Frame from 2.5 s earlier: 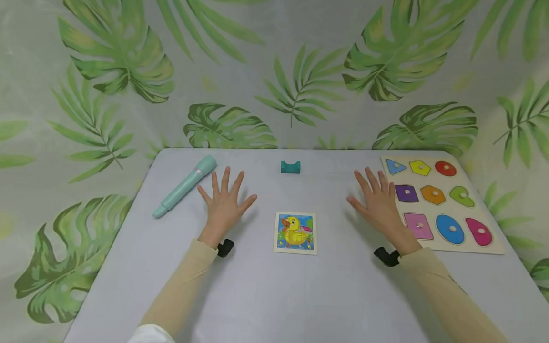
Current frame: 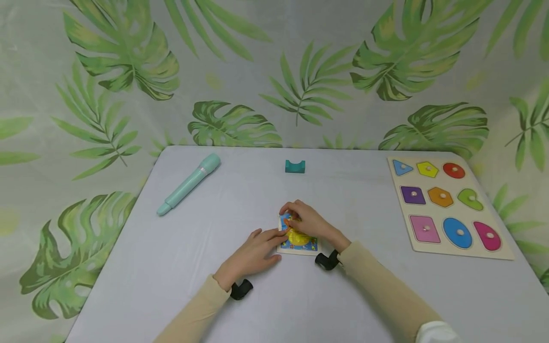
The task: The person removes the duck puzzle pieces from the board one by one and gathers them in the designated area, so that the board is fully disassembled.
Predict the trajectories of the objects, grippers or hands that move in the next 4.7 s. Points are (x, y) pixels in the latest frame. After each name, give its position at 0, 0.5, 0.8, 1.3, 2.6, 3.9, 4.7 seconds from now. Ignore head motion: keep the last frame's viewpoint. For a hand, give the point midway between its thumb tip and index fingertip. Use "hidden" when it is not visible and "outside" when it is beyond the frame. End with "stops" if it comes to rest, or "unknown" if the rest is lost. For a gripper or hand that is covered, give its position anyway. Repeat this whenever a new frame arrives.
blue puzzle piece with orange beak: (287, 220) (296, 215) (322, 210) (333, 212) hidden (334, 212) (334, 212)
right hand: (288, 218) (300, 209) (324, 205) (336, 208) (305, 214) (298, 215) (299, 216)

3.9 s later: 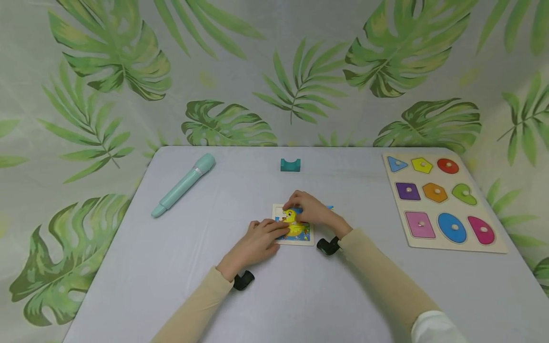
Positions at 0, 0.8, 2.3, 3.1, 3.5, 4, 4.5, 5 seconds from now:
duck head puzzle piece: (293, 213) (292, 213) (342, 208) stops
right hand: (294, 214) (295, 215) (344, 204) (345, 208) (319, 210) (307, 217) (307, 214) (308, 206)

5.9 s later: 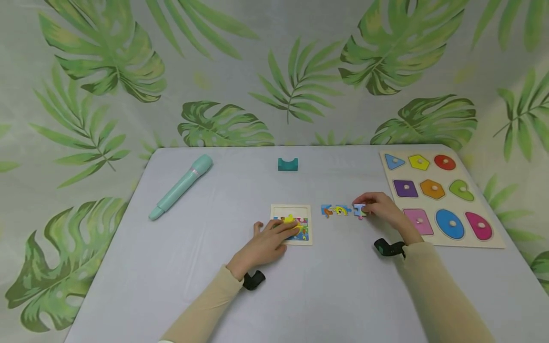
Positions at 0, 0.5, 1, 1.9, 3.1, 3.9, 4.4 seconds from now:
pink puzzle piece with duck tail: (303, 223) (303, 223) (303, 223) (303, 222) (358, 223) stops
right hand: (361, 205) (361, 206) (325, 212) (304, 221) (360, 220) (354, 217) (306, 219)

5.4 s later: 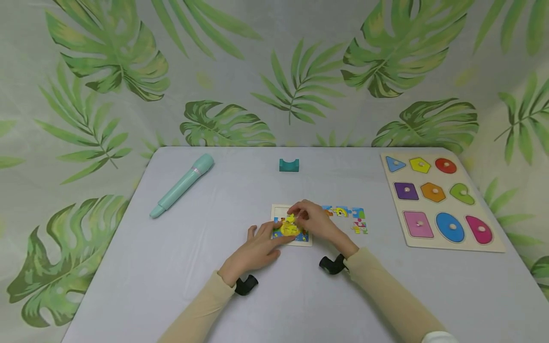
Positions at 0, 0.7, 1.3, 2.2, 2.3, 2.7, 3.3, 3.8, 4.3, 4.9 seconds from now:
yellow duck body puzzle piece: (290, 223) (334, 224) (344, 225) stops
blue puzzle piece with duck chest: (279, 223) (279, 223) (279, 223) (279, 223) (279, 223) (279, 223) (282, 221) (314, 221) (327, 225) (326, 226)
right hand: (296, 217) (338, 216) (348, 217) (298, 219) (293, 218) (289, 219) (289, 218) (319, 216) (332, 220) (323, 221)

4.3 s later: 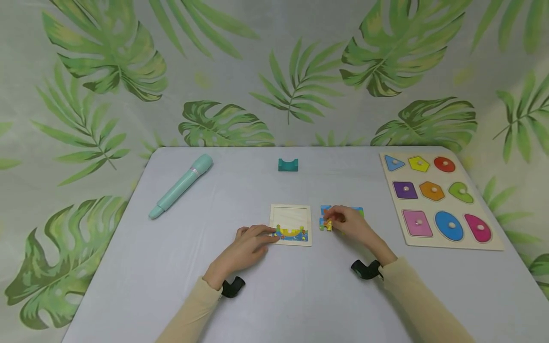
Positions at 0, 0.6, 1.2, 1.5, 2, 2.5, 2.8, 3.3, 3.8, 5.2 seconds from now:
blue water corner puzzle piece: (303, 235) (303, 235) (302, 235) (302, 234) (301, 235) (344, 237) (360, 243) stops
yellow and blue edge puzzle piece: (290, 235) (290, 235) (290, 235) (290, 235) (290, 235) (290, 235) (290, 235) (290, 235) (290, 235) (309, 231)
left hand: (276, 242) (278, 242) (289, 245) (289, 245) (289, 245) (288, 245) (288, 245) (289, 245) (281, 244) (277, 243)
right hand: (331, 220) (323, 221) (303, 228) (303, 228) (305, 229) (346, 229) (361, 234) (358, 230) (310, 227) (315, 225)

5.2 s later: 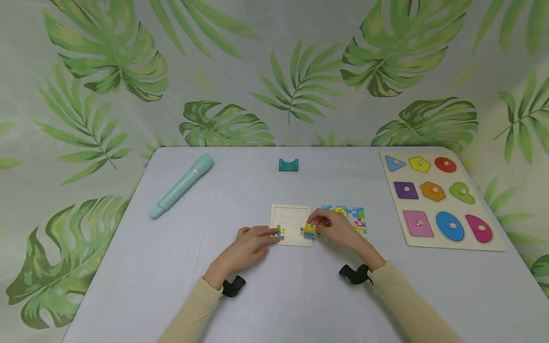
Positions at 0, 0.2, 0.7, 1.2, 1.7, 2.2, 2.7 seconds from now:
yellow and blue edge puzzle piece: (309, 232) (327, 233) (343, 241) stops
right hand: (315, 226) (332, 226) (348, 235) (330, 226) (293, 225) (283, 229) (288, 227)

